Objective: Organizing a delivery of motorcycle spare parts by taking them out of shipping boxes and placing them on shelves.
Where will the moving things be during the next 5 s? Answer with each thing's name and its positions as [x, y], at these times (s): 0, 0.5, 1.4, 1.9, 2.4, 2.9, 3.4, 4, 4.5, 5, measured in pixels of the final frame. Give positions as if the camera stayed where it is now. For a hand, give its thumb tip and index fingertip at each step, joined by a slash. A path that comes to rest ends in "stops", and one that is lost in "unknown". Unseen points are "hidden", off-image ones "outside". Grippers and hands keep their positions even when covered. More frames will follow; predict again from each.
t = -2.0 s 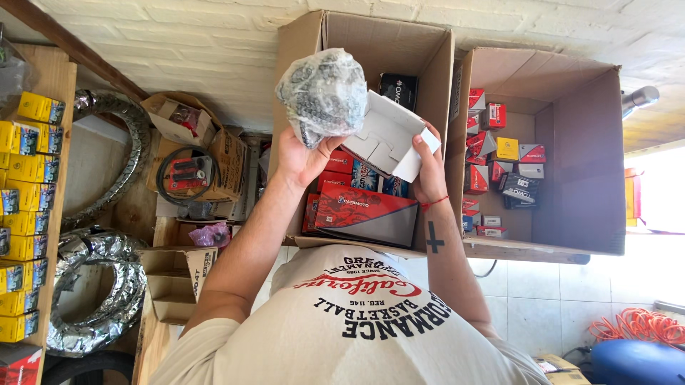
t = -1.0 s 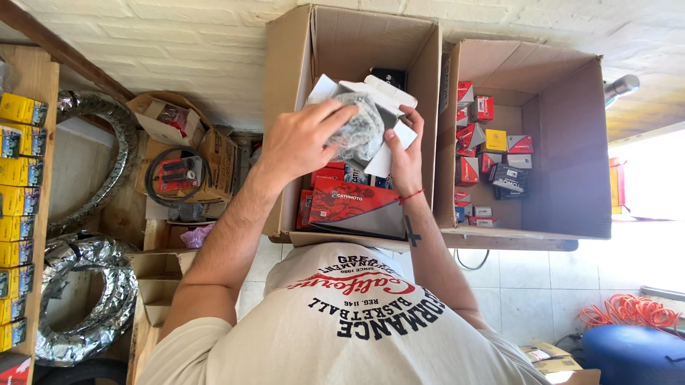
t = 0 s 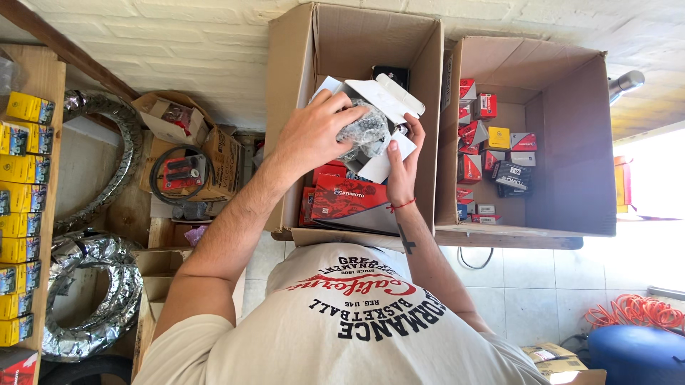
black TOWO carburetor box: [375, 126] [375, 114] [367, 116] [376, 121] [368, 117] [362, 133] [366, 136] [362, 124] [369, 145] [379, 144]
plastic-wrapped carburetor: [362, 130] [365, 123] [360, 117] [370, 125] [367, 128] [362, 133] hidden hidden hidden hidden
left hand: [350, 144]/[363, 115] [359, 137]/[381, 116] [361, 133]/[379, 131] [325, 93]/[321, 78] [342, 130]/[328, 100] [348, 132]/[330, 85] [348, 154]/[354, 115] [319, 122]/[335, 103] [332, 151]/[357, 112] [377, 207]/[348, 123]
right hand: [393, 139]/[408, 116] [405, 134]/[418, 105] [391, 121]/[403, 100] [417, 122]/[412, 102] [437, 120]/[405, 110] [383, 141]/[390, 106] [400, 130]/[384, 128] [349, 182]/[417, 104] [338, 186]/[421, 128] [336, 188]/[430, 142]

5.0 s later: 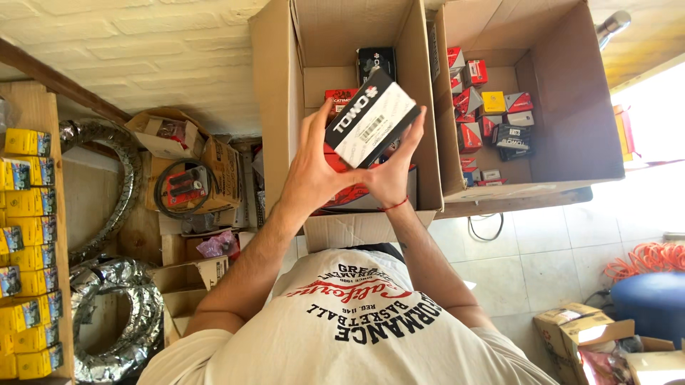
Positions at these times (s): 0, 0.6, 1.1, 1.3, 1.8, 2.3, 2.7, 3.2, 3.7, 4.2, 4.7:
black TOWO carburetor box: [370, 119] [340, 147] [322, 247] [307, 292] outside outside outside outside outside outside outside
left hand: [377, 179]/[336, 101] [346, 188]/[294, 143] [343, 273]/[274, 259] [331, 306]/[262, 307] outside outside outside outside outside outside outside
right hand: [335, 171]/[421, 109] [395, 173]/[398, 119] [381, 214]/[352, 190] [355, 225]/[327, 210] outside/[224, 330] outside outside outside outside outside outside

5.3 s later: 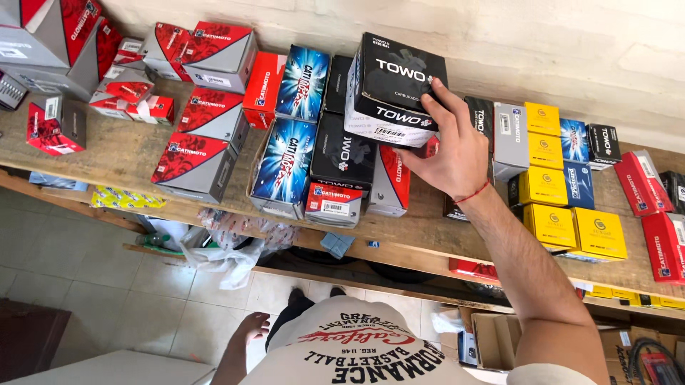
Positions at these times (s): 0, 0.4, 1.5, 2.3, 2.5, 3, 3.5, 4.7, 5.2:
black TOWO carburetor box: [396, 91] [379, 73] [367, 65] [364, 63] [360, 65] [354, 75] [354, 75] hidden hidden
left hand: [271, 312]/[274, 315] [270, 266]/[272, 271] [268, 255]/[267, 257] [258, 266]/[259, 272] [255, 273]/[258, 277] [240, 265]/[241, 265] [316, 304]/[309, 300] outside outside
right hand: [401, 149]/[427, 98] [386, 126]/[397, 78] [352, 107]/[383, 73] [354, 111]/[361, 54] [353, 116]/[362, 56] [343, 225]/[341, 216] outside outside outside

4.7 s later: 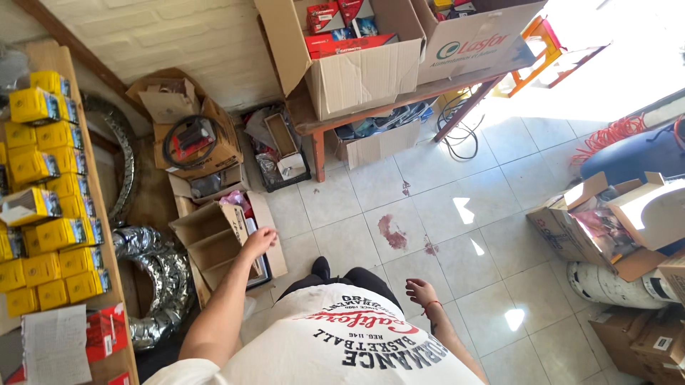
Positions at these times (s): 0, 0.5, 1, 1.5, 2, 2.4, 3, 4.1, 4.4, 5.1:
left hand: [276, 232]/[277, 233] [303, 75]/[313, 69] [308, 29]/[306, 21] outside outside outside/[329, 5] outside outside outside outside
right hand: [404, 281]/[405, 278] [414, 217]/[414, 216] [460, 44]/[456, 37] outside [397, 3]/outside [394, 2]/outside outside outside outside outside

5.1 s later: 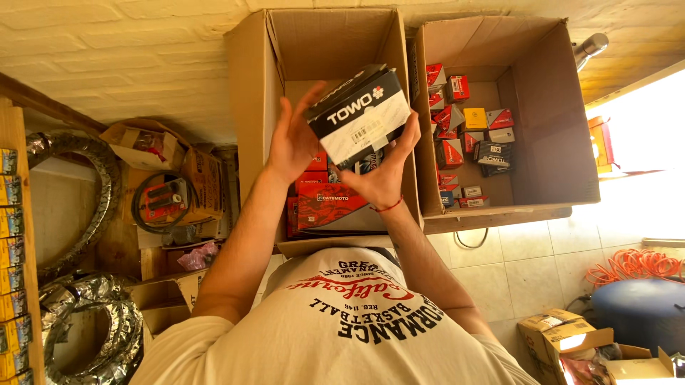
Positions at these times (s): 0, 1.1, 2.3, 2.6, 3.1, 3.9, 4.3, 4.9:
black TOWO carburetor box: [360, 115] [368, 170] [411, 221] [393, 196] [342, 205] [284, 276] [265, 299] [231, 321]
plastic-wrapped carburetor: hidden hidden [403, 225] [386, 199] [339, 207] [295, 267] [277, 292] [230, 319]
left hand: [288, 99]/[332, 98] [368, 226]/[324, 171] [346, 242]/[337, 198] [330, 217]/[327, 204] [326, 239]/[286, 207] [251, 295]/[211, 254] [228, 318]/[197, 274] outside/[161, 313]
right hand: [329, 170]/[413, 116] [363, 240]/[433, 146] [408, 259]/[455, 179] [403, 253]/[450, 168] [420, 267]/[404, 174] [327, 270]/[292, 210] [293, 294]/[270, 239] [272, 317]/[261, 253]

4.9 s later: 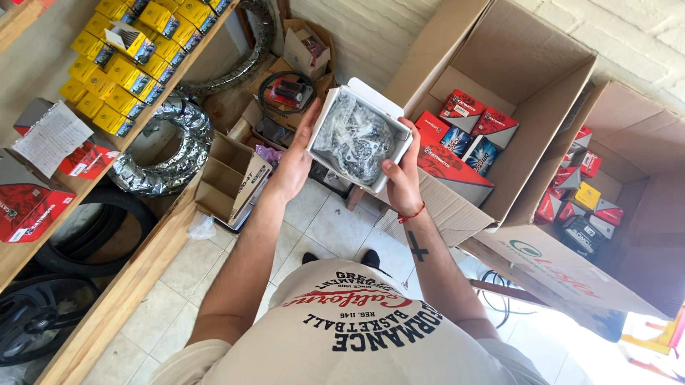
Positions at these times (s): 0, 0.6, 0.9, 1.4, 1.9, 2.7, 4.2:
black TOWO carburetor box: [360, 137] [345, 135] [337, 132] [344, 131] [371, 131] [352, 139] [345, 136]
plastic-wrapped carburetor: [356, 138] [336, 136] [318, 136] [320, 142] [257, 136] [298, 130] [303, 123]
left hand: [308, 126]/[320, 99] [335, 150]/[311, 119] [339, 149]/[307, 122] [328, 143]/[309, 120] [260, 131]/[300, 124] [311, 143]/[278, 104] [319, 140]/[284, 99]
right hand: [380, 162]/[401, 118] [349, 167]/[392, 131] [327, 182]/[366, 140] [329, 178]/[374, 133] [378, 154]/[420, 132] [329, 177]/[384, 136] [320, 168]/[377, 130]

